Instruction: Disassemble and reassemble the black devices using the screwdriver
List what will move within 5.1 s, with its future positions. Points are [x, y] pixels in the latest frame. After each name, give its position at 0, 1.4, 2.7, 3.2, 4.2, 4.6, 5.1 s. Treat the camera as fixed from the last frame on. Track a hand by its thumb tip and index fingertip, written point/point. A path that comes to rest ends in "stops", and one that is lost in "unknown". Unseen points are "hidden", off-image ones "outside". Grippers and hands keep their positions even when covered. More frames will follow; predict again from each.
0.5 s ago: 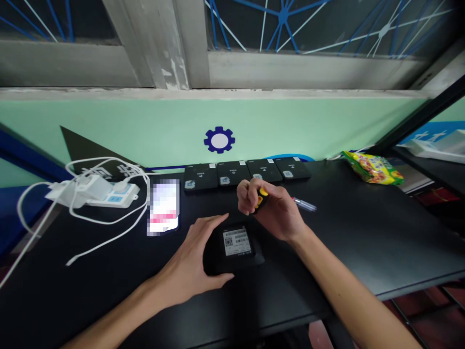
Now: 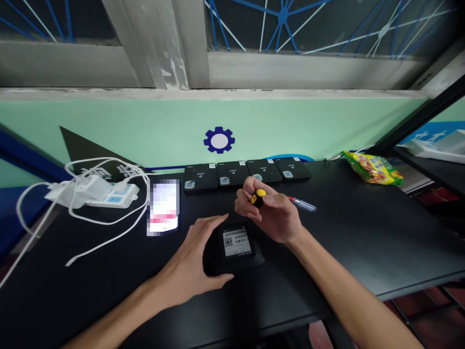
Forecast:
yellow and black screwdriver: [257, 199] [262, 198] [258, 197] [257, 198] [259, 198] [258, 197] [274, 189]
right hand: [262, 193]/[253, 198] [264, 179]/[253, 207] [261, 180]/[252, 209] [261, 180]/[251, 209] [261, 183]/[254, 207] [261, 179]/[251, 208] [286, 162]/[274, 204]

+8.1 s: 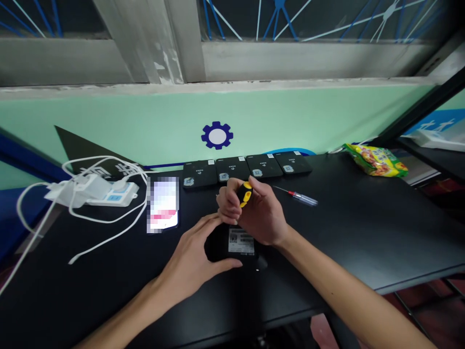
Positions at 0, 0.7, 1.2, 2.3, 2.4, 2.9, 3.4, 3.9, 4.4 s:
yellow and black screwdriver: [244, 195] [254, 195] [248, 201] [245, 204] [244, 207] [239, 208] [245, 201] stops
black device with white barcode label: [237, 242] [246, 246] stops
left hand: [240, 257]/[235, 221] [242, 274]/[242, 220] [243, 276]/[243, 226] [241, 280]/[241, 227] [242, 281]/[241, 228] [242, 280]/[240, 223] stops
right hand: [253, 165]/[245, 207] [257, 171]/[252, 209] [247, 185]/[245, 217] [243, 190]/[241, 214] [243, 188]/[238, 225] [240, 198]/[231, 222] [243, 193]/[240, 203] [251, 188]/[240, 201] [249, 189]/[235, 202]

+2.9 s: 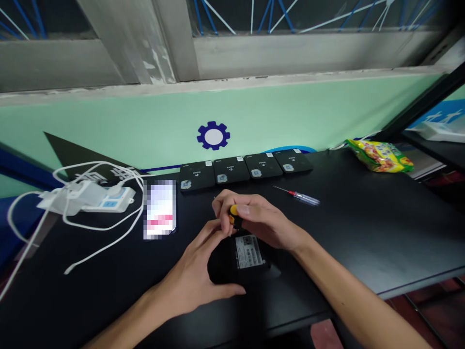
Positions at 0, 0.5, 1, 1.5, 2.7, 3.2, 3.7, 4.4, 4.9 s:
yellow and black screwdriver: [235, 216] [240, 208] [245, 210] [242, 210] [243, 210] [241, 213] [241, 213] [242, 208] [261, 200]
right hand: [235, 206]/[227, 231] [238, 200]/[236, 210] [247, 194]/[236, 208] [245, 195]/[231, 209] [242, 197]/[238, 217] [240, 196]/[233, 211] [240, 196]/[233, 225] [242, 186]/[230, 212] [258, 170]/[257, 214]

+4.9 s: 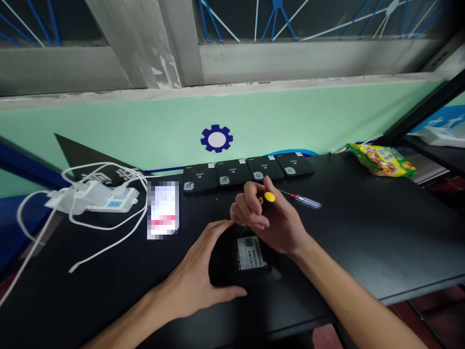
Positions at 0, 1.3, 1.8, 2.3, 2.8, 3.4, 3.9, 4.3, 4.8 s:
yellow and black screwdriver: [264, 202] [268, 193] [267, 190] [271, 190] [269, 192] [269, 192] [271, 193] [273, 193] [275, 190]
left hand: [242, 288]/[235, 224] [223, 247]/[234, 246] [206, 212]/[213, 202] [209, 200]/[220, 189] [209, 198]/[219, 186] [211, 199]/[220, 187] [220, 205]/[227, 200] [239, 249]/[243, 224] [234, 255]/[241, 222]
right hand: [261, 172]/[261, 215] [264, 170]/[270, 199] [264, 170]/[268, 195] [265, 172]/[271, 194] [263, 173]/[269, 196] [262, 174]/[270, 195] [263, 173]/[271, 195] [271, 169]/[274, 193] [278, 166]/[278, 189]

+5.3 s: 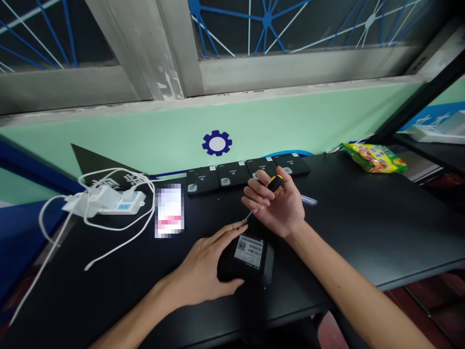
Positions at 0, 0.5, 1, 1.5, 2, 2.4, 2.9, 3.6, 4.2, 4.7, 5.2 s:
yellow and black screwdriver: [272, 186] [272, 186] [271, 187] [270, 185] [274, 200] [272, 219] [271, 230] [270, 226] [273, 224] stops
black device with white barcode label: [247, 256] [245, 246] [244, 246] [243, 245] [241, 241] stops
left hand: [238, 284]/[249, 226] [242, 267]/[243, 225] [241, 268]/[242, 226] [242, 265]/[241, 225] [240, 258]/[237, 226] [239, 258]/[237, 227] [238, 258]/[236, 237] stops
right hand: [274, 165]/[275, 184] [271, 167]/[275, 184] [272, 166]/[275, 187] [268, 171]/[274, 186] [265, 184]/[280, 222] [261, 203]/[273, 244] [272, 233]/[268, 244] [253, 205]/[276, 246] [254, 201]/[279, 246] [258, 212]/[284, 246] [269, 213]/[279, 237]

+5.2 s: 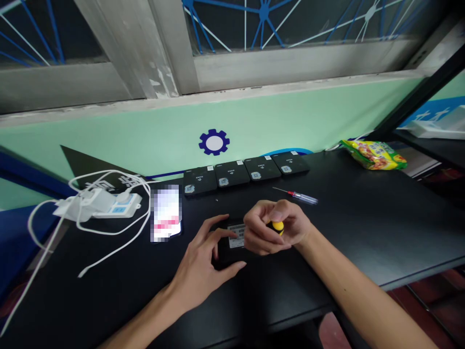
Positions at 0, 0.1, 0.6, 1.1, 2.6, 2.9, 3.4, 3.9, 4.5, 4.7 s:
yellow and black screwdriver: [275, 228] [273, 226] [274, 226] [267, 226] [266, 227] [268, 229] [267, 234] [266, 229] [269, 230] [262, 228]
right hand: [268, 216]/[280, 241] [260, 212]/[281, 246] [270, 216]/[278, 238] [269, 217]/[265, 233] [262, 210]/[270, 246] [258, 215]/[271, 245] [263, 219]/[268, 250] [262, 214]/[267, 244] [255, 211]/[273, 251] [267, 217]/[256, 235]

